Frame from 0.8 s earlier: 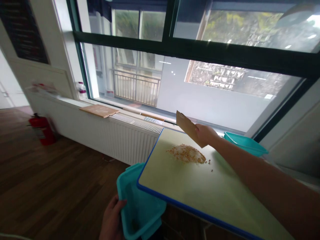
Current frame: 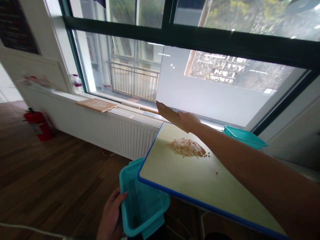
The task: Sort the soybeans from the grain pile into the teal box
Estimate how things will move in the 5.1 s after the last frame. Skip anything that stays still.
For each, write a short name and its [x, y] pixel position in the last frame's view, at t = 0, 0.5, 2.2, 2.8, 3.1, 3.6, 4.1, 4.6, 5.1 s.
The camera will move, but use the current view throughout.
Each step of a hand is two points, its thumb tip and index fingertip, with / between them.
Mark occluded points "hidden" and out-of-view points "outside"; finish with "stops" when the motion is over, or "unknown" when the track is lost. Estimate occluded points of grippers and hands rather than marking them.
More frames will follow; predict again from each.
brown cardboard strip: [171, 117] [162, 129] [160, 163] [160, 175] [159, 175] [160, 178] [160, 182] [161, 191] [163, 198]
teal plastic box: [143, 199] [144, 197] hidden [147, 222] [148, 224] outside outside [175, 237] [176, 236]
right hand: [179, 119]/[178, 117] [174, 133]/[170, 130] [187, 164]/[175, 162] [193, 173]/[179, 172] [193, 174]/[179, 172] [194, 180]/[179, 176] [195, 186]/[180, 183] [200, 193]/[183, 190] [205, 195]/[187, 194]

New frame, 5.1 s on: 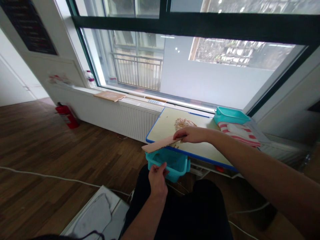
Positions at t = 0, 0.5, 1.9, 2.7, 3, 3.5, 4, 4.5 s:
brown cardboard strip: [160, 143] [163, 147] [165, 148] [220, 132] [214, 138] [199, 145] [187, 146] [184, 144]
left hand: [166, 163]/[159, 170] [171, 165]/[165, 172] [170, 164]/[165, 168] [167, 162]/[163, 168] [168, 163]/[163, 168] [168, 163]/[163, 169] [167, 162]/[163, 168] [169, 162]/[166, 168]
right hand: [184, 141]/[174, 141] [188, 141]/[176, 142] [189, 136]/[177, 139] [232, 135]/[228, 128] [227, 146]/[221, 140] [211, 156]/[206, 149] [198, 158]/[194, 151] [191, 156]/[190, 154]

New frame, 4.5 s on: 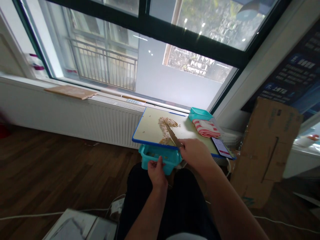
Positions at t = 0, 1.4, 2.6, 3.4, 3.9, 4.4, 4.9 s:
brown cardboard strip: [174, 137] [174, 125] [140, 113] [143, 122] [145, 129] [145, 132] [147, 137]
right hand: [181, 147]/[179, 145] [185, 133]/[181, 126] [154, 112]/[150, 111] [159, 120]/[152, 119] [163, 125]/[154, 124] [163, 126]/[154, 127] [167, 129]/[157, 131]

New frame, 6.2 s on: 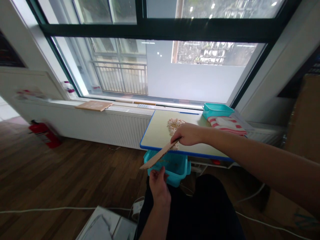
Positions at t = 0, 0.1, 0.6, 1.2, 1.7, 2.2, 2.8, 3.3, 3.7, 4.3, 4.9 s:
brown cardboard strip: [159, 155] [160, 156] [163, 161] [166, 166] [193, 151] [213, 140] [209, 143] [195, 152] [190, 153] [189, 152] [150, 128]
teal plastic box: [167, 167] [171, 167] [174, 168] [176, 168] [170, 167] [167, 166] [171, 167] [170, 165] [170, 164] stops
left hand: [164, 167]/[159, 173] [168, 167]/[163, 173] [171, 168]/[166, 170] [173, 168]/[167, 169] [167, 167]/[162, 174] [164, 167]/[161, 173] [168, 168]/[163, 175] [168, 170]/[165, 175] [168, 169]/[165, 175] [166, 167]/[161, 174] [164, 168]/[160, 174]
right hand: [181, 140]/[171, 144] [181, 141]/[172, 145] [184, 146]/[175, 148] [189, 146]/[176, 150] unknown

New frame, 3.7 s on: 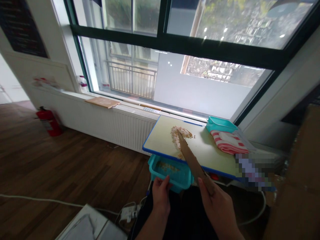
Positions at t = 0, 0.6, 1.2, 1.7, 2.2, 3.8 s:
brown cardboard strip: [193, 163] [192, 163] [156, 133] [155, 132] [179, 128] [146, 167]
left hand: [168, 176]/[164, 183] [166, 174]/[161, 181] [164, 175]/[159, 180] [164, 174]/[160, 176] [162, 175]/[158, 179] [157, 171]/[152, 175]
right hand: [201, 183]/[199, 172] [201, 183]/[199, 173] [175, 132]/[172, 127] [175, 129]/[173, 128] [204, 130]/[201, 126] [169, 141]/[164, 138]

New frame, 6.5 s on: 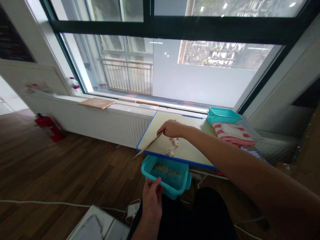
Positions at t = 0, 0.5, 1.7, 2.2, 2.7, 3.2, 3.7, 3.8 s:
brown cardboard strip: [149, 145] [156, 152] [175, 173] [214, 145] [208, 154] [202, 165] [189, 172] [184, 175]
teal plastic box: [166, 175] [169, 177] [181, 181] [180, 183] [182, 187] [179, 184] [172, 180] [170, 179]
left hand: [160, 178]/[155, 183] [164, 177]/[157, 184] [177, 181]/[170, 182] [178, 184]/[172, 191] [178, 185]/[171, 191] [178, 183]/[172, 189] [172, 180]/[166, 186] [171, 179]/[165, 186]
right hand: [166, 133]/[157, 134] [175, 138]/[164, 140] [199, 157]/[185, 158] [227, 148]/[222, 137] unknown

